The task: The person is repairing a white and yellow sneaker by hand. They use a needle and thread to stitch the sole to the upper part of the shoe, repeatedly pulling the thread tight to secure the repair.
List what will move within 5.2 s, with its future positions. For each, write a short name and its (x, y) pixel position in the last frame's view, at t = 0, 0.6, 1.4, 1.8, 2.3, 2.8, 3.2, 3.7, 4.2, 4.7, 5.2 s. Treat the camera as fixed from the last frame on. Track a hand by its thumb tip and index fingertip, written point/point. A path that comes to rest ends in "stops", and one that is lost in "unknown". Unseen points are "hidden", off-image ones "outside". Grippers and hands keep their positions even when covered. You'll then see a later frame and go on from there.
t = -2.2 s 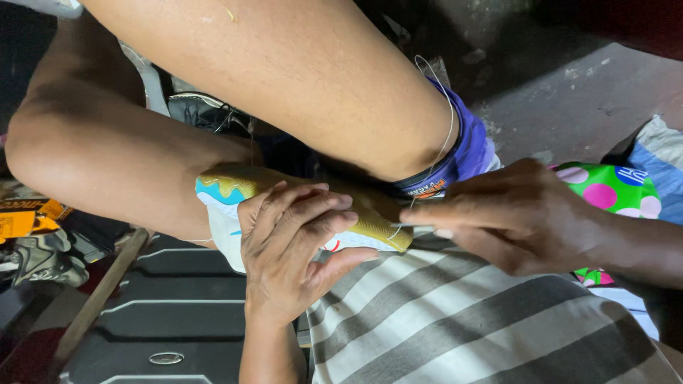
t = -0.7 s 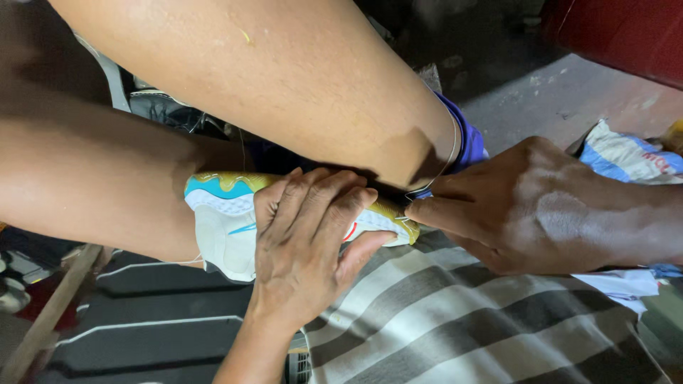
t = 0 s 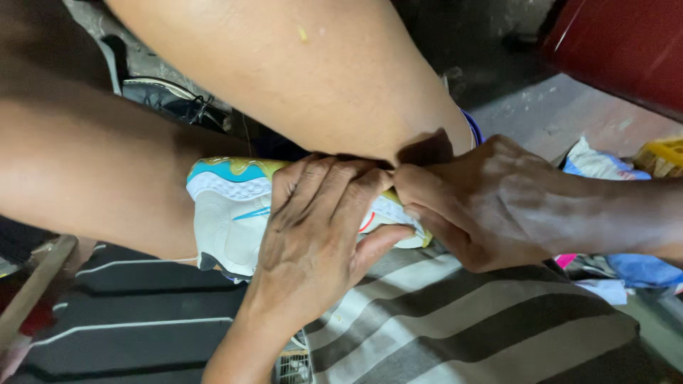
white and yellow sneaker: (299, 211) (300, 221) (307, 206) (305, 206) (309, 209) (311, 212) (309, 212) (310, 209) (310, 208) (308, 207) (320, 214)
white thread: hidden hidden (190, 274) hidden hidden hidden hidden hidden hidden hidden (208, 273)
left hand: (409, 236)/(385, 172) (292, 281)/(250, 283) (305, 278)/(294, 213) (308, 295)/(301, 219) (298, 304)/(296, 218) (308, 299)/(303, 221) (305, 295)/(303, 215) (313, 297)/(309, 233) (305, 297)/(304, 230) (297, 289)/(296, 222) (294, 296)/(308, 223)
right hand: (426, 207)/(426, 201) (432, 218)/(435, 197) (433, 219)/(436, 206) (435, 215)/(443, 203) (461, 220)/(451, 202) (440, 233)/(475, 203) (452, 221)/(463, 192) (466, 209)/(467, 189) (483, 214)/(455, 190) (480, 222)/(502, 177) (427, 278)/(423, 212)

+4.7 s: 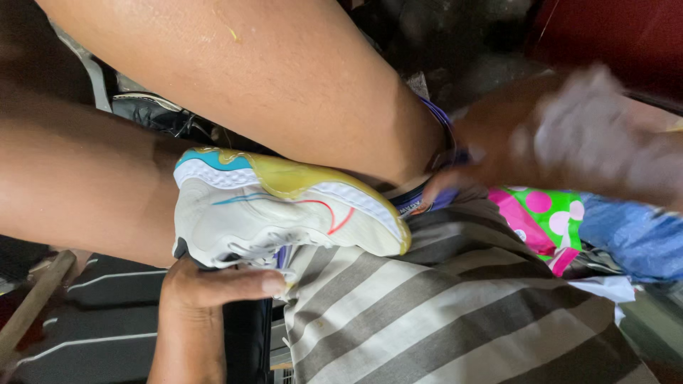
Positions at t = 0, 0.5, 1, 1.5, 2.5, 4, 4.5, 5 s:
white and yellow sneaker: (284, 208) (288, 214) (288, 221) (268, 218) (277, 215) (281, 214) (275, 209) (257, 221)
brass-handled stitching awl: hidden (414, 208) (433, 199) (401, 260) (405, 221) hidden hidden (419, 215)
white thread: hidden (181, 272) (178, 271) (429, 157) (428, 161) hidden hidden (385, 190)
left hand: (271, 287)/(274, 223) (266, 294)/(280, 223) (285, 287)/(278, 225) (268, 267)/(245, 192) (290, 294)/(269, 216) (308, 288)/(285, 236) (292, 267)/(279, 212) (189, 290)/(236, 225)
right hand: (443, 218)/(467, 173) (392, 274)/(387, 210) (449, 194)/(419, 188) (409, 262)/(371, 250) (453, 234)/(400, 210) (422, 221)/(424, 222) (413, 216)/(416, 215) (316, 322)/(259, 313)

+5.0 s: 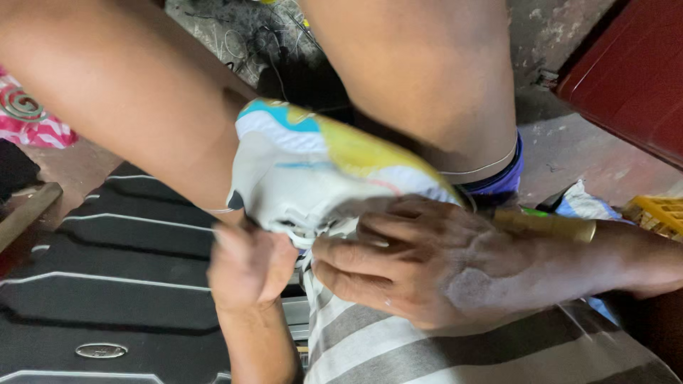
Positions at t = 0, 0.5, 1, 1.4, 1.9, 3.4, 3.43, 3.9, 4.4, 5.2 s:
white and yellow sneaker: (331, 176) (328, 180) (331, 174) (352, 166) (355, 174) (342, 176) (342, 176) (334, 177) (330, 176) (337, 174)
brass-handled stitching awl: (539, 225) (539, 225) (539, 225) (539, 225) (539, 225) (492, 190) (491, 189) (474, 186) (466, 185) (496, 174)
white thread: (475, 171) (266, 221) (203, 239) (210, 220) (497, 155) (462, 171) (462, 171) (453, 165) (447, 160) (469, 179)
left hand: (248, 231)/(293, 180) (242, 246)/(208, 218) (194, 249)/(181, 261) (308, 231)/(296, 225) (315, 229)/(309, 230) (319, 204)/(331, 182) (320, 203)/(331, 182) (323, 208)/(330, 185) (321, 216)/(330, 185) (320, 205)/(324, 183)
right hand: (374, 292)/(319, 270) (361, 244)/(350, 245) (362, 236)/(352, 241) (365, 242)/(375, 238) (371, 282)/(358, 273) (497, 211)/(493, 177) (497, 210)/(495, 177) (499, 204)/(489, 188) (485, 198)/(481, 191) (486, 201)/(515, 174)

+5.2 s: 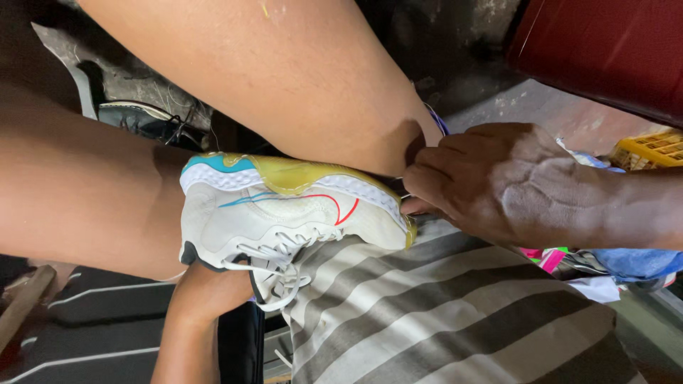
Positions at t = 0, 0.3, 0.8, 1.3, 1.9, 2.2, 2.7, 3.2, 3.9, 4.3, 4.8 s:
white and yellow sneaker: (290, 213) (289, 213) (288, 213) (325, 195) (317, 204) (297, 222) (286, 231) (298, 229) (301, 218) stops
brass-handled stitching awl: (411, 196) (446, 167) (514, 108) (496, 137) (461, 192) (506, 168) outside (542, 67) (469, 217) (449, 195) (447, 197)
white thread: (406, 195) (421, 177) (423, 168) (420, 175) (407, 199) (433, 213) (457, 114) (406, 208) (412, 187) (221, 274) (236, 302)
left hand: (278, 248)/(280, 225) (273, 253)/(276, 231) (233, 285)/(235, 262) (438, 201)/(409, 159) (394, 203)/(396, 135) (430, 243)/(433, 134) (453, 254)/(393, 110) (442, 241)/(393, 99) (239, 296)/(220, 277) (231, 278)/(218, 307) (258, 286)/(240, 313)
right hand: (413, 221)/(435, 189) (420, 201)/(470, 155) (466, 156)/(541, 117) (454, 180)/(522, 133) (447, 221)/(439, 209) (482, 203)/(478, 196) outside/(582, 3) (472, 202)/(461, 177) (432, 266)/(415, 178) (411, 243)/(404, 177) (406, 242)/(399, 180)

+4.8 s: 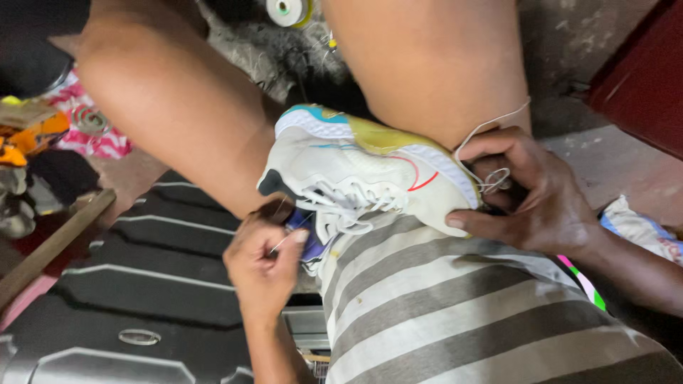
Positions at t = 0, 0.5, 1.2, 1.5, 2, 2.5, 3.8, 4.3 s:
white and yellow sneaker: (363, 171) (362, 167) (362, 167) (359, 170) (367, 169) (375, 165) (369, 169) (365, 166)
brass-handled stitching awl: (502, 183) (500, 176) (493, 184) (495, 180) (501, 181) (508, 171) hidden (527, 188)
white thread: (280, 235) (243, 247) (188, 223) (479, 145) (235, 181) (267, 213) (479, 192) (483, 193)
left hand: (302, 226)/(280, 245) (175, 266)/(203, 263) (97, 231)/(93, 246) (259, 220)/(269, 214) (295, 220)/(286, 219) (141, 244)/(143, 246) (296, 217)/(284, 226) (286, 206)/(269, 238)
right hand: (452, 217)/(463, 155) (452, 212)/(462, 155) (447, 210)/(454, 158) (448, 211)/(451, 157) (455, 211)/(458, 155) (468, 198)/(483, 142) (494, 232)/(482, 166) (495, 208)/(494, 196)

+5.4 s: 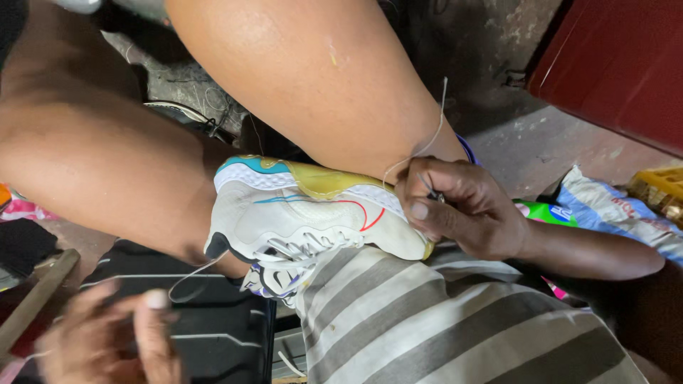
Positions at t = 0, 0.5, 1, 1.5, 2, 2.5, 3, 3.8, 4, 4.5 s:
white and yellow sneaker: (317, 217) (329, 204) (331, 193) (331, 192) (331, 191) (323, 199) (317, 199) (296, 202) (294, 207) (304, 202)
brass-handled stitching awl: (435, 195) (514, 88) (447, 218) (444, 220) (430, 209) (424, 210) (441, 197) (474, 171) stops
white thread: (422, 149) (431, 118) (431, 118) (431, 118) (431, 118) (431, 118) (431, 118) (219, 247) (281, 233) (216, 260)
left hand: (161, 279)/(129, 266) (415, 226)/(407, 171) (413, 237)/(404, 191) (414, 235)/(403, 190) (419, 226)/(408, 185) (418, 225)/(407, 174) (324, 275)/(296, 254) (159, 281)/(135, 283) (237, 272)/(201, 259) (204, 352)/(212, 342)
right hand: (416, 206)/(429, 221) (521, 107)/(498, 97) (453, 222)/(423, 209) (466, 236)/(425, 209) (476, 226)/(415, 200) (443, 213)/(429, 199) (457, 209)/(444, 201) (333, 273)/(300, 267) (347, 270)/(311, 271) (344, 272)/(311, 270)

